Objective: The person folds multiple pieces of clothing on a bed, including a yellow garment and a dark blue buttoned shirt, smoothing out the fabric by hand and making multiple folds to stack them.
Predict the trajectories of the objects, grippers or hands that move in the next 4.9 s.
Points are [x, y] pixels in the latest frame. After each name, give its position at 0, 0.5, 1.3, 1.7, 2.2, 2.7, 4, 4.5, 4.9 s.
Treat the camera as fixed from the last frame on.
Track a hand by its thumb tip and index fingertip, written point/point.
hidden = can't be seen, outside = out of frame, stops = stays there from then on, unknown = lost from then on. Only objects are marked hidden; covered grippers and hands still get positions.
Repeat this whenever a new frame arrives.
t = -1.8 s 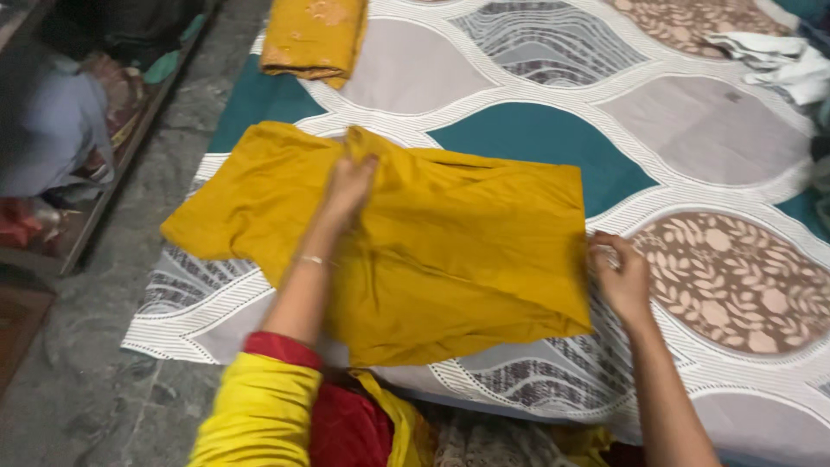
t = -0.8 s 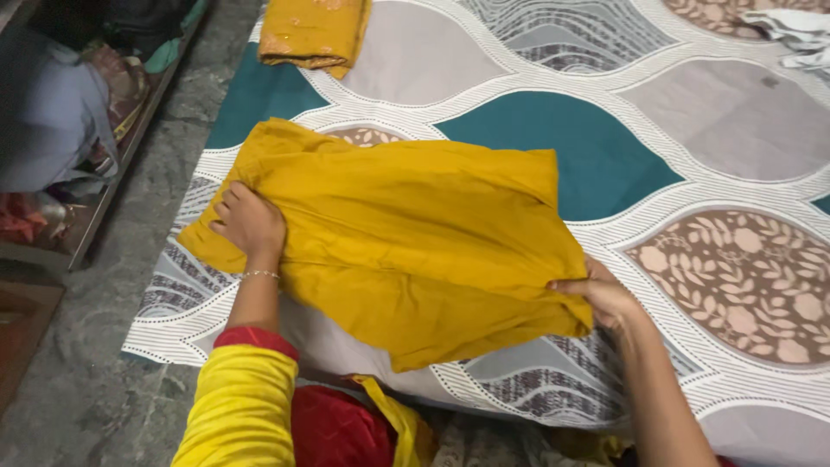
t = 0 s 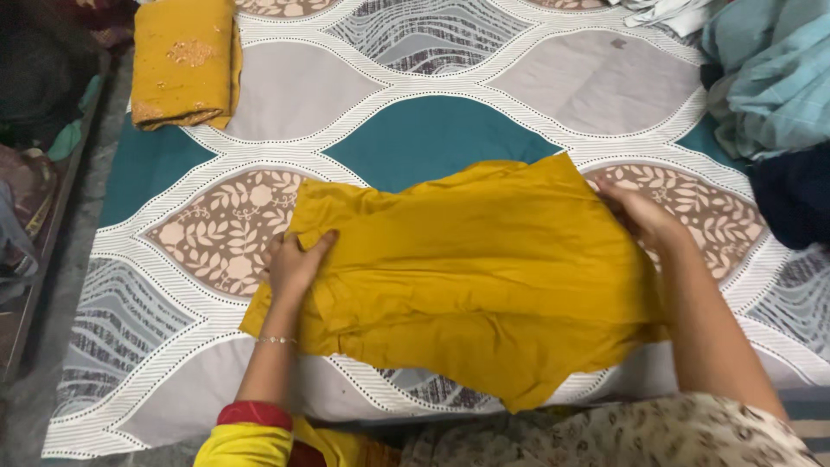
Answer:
plain mustard yellow garment: [467, 272] [459, 239] [463, 256] [467, 260] [462, 245] [464, 245] [457, 217] [455, 199] [452, 202]
left hand: [332, 238]/[302, 239] [340, 164]/[328, 165] [374, 256]/[345, 221] [372, 253]/[366, 247] [357, 199]/[333, 172] [423, 288]/[409, 242] [343, 268]/[344, 257] [327, 232]/[318, 218] [299, 229]/[272, 230]
right hand: [597, 183]/[588, 199] [599, 121]/[608, 119] [526, 222]/[548, 188] [552, 225]/[558, 210] [510, 169]/[520, 140] [526, 286]/[530, 232] [638, 258]/[620, 246] [604, 176]/[602, 174] [608, 186]/[626, 189]

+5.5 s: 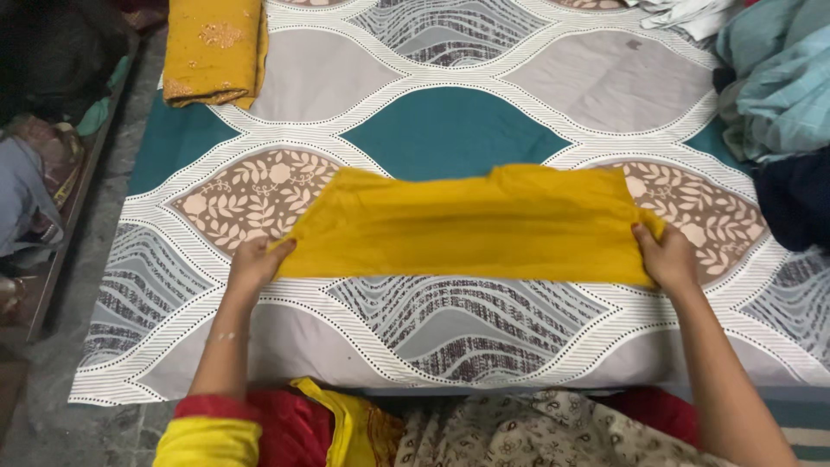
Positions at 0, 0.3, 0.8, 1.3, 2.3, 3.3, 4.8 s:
plain mustard yellow garment: [467, 227] [475, 271] [467, 286] [477, 280] [449, 272] [486, 281] [494, 276]
left hand: [293, 244]/[280, 258] [290, 280]/[272, 282] [531, 282]/[528, 221] [519, 226]/[509, 215] [531, 278]/[504, 221] [385, 297]/[383, 261] [345, 296]/[323, 282]
right hand: [635, 227]/[653, 234] [647, 277]/[672, 284] [672, 283]/[665, 279] [654, 276]/[665, 275] [508, 246]/[510, 216] [500, 261]/[503, 230] [400, 294]/[403, 260]

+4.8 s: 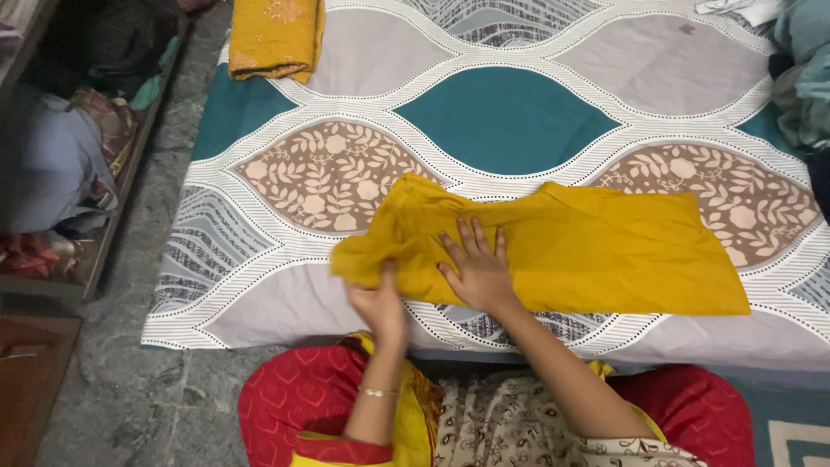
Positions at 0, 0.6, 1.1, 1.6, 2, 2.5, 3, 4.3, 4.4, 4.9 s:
plain mustard yellow garment: [538, 249] [574, 246] [579, 247] [554, 245] [578, 245] [579, 244] [592, 245] [576, 243] [579, 240] [572, 246]
left hand: [396, 262]/[375, 249] [500, 298]/[502, 268] [468, 267]/[436, 253] [448, 259]/[435, 237] [480, 271]/[463, 227] [552, 315]/[564, 282] [560, 321]/[556, 287] [614, 326]/[619, 291] [599, 312]/[595, 279] [585, 312]/[590, 280]
right hand: [444, 266]/[446, 235] [518, 281]/[513, 245] [494, 268]/[502, 240] [485, 243]/[489, 222] [526, 207]/[520, 195] [551, 212]/[550, 200] [516, 228]/[514, 205] [609, 259]/[619, 249] [607, 253]/[627, 235] [568, 193]/[573, 169]

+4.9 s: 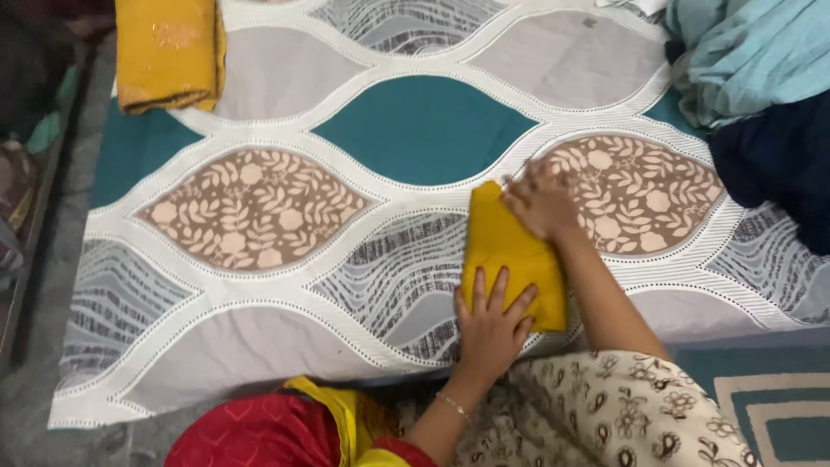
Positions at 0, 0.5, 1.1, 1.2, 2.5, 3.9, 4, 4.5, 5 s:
plain mustard yellow garment: [514, 254] [525, 270] [508, 265] [491, 263] outside [155, 28] stops
left hand: [532, 321]/[533, 288] [534, 340]/[535, 307] [507, 302]/[460, 301] [491, 298]/[439, 299] [353, 232]/[339, 224] [347, 226]/[328, 216] [349, 227]/[323, 211] [381, 274]/[361, 239] [340, 345]/[301, 289]
right hand: [506, 199]/[509, 173] [580, 243]/[595, 228] [538, 262]/[523, 258] [524, 261]/[509, 252] [251, 7]/outside [258, 147]/[241, 129] [265, 172]/[251, 151] [417, 241]/[409, 214] [650, 285]/[678, 261]

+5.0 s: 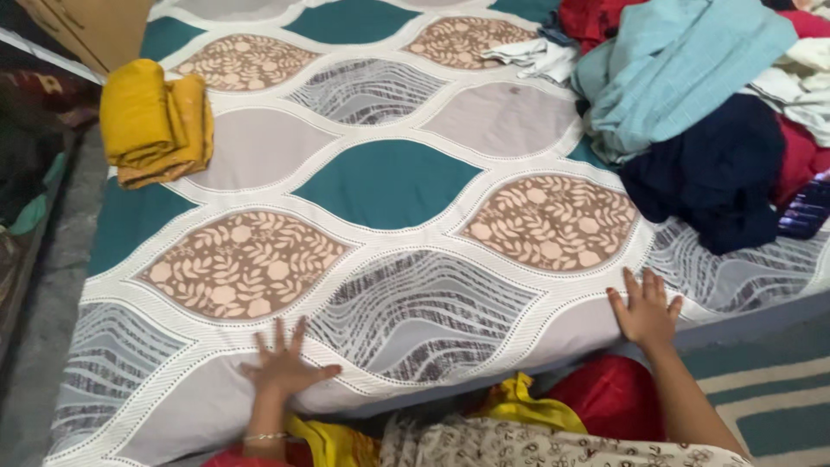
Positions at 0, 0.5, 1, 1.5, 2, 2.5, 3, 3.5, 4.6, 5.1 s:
dark blue buttoned shirt: [711, 171] [711, 171] [711, 171] [711, 171] [753, 173] [725, 172] [713, 174] [629, 180] [500, 227] [390, 266]
left hand: [338, 367]/[299, 318] [453, 265]/[447, 258] [480, 284]/[472, 271] [478, 288]/[469, 272] [477, 287]/[469, 271] [483, 286]/[479, 272] [574, 293]/[576, 283] [527, 255]/[492, 232] [370, 268]/[367, 261] [229, 294]/[233, 288]
right hand: [610, 291]/[630, 269] [574, 269]/[569, 257] [568, 268]/[571, 258] [600, 246]/[616, 234] [692, 193]/[718, 199] [640, 194]/[642, 203] [659, 185]/[647, 194] [524, 189]/[527, 201] [555, 253]/[599, 207] [427, 314]/[440, 285]

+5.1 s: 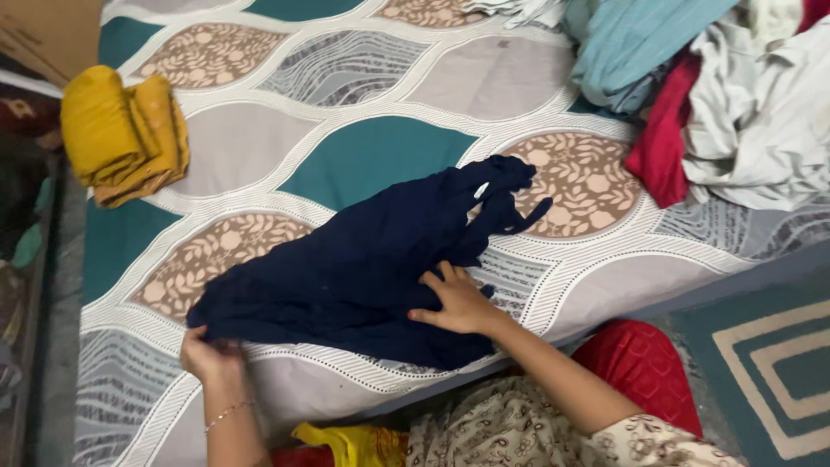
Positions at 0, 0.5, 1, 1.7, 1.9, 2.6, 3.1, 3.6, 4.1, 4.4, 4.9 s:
dark blue buttoned shirt: [376, 266] [390, 262] [358, 243] [371, 263] [376, 263] [399, 267] [399, 264] [406, 271] [385, 283] [396, 297] [390, 283]
left hand: [212, 323]/[215, 315] [382, 318]/[322, 270] [222, 325]/[208, 282] [321, 307]/[318, 290] [200, 322]/[205, 317] [306, 308]/[303, 298] [215, 313]/[184, 310] [340, 339]/[325, 312] [334, 339]/[301, 319] [334, 353]/[300, 329] [347, 338]/[318, 309]
right hand: [421, 311]/[430, 279] [460, 268]/[465, 210] [501, 212]/[507, 181] [513, 240]/[505, 222] [558, 211]/[561, 200] [557, 161]/[552, 163] [589, 151]/[593, 155] [465, 259]/[467, 217] [480, 267]/[483, 244] [483, 276]/[490, 244] [470, 291]/[476, 239]

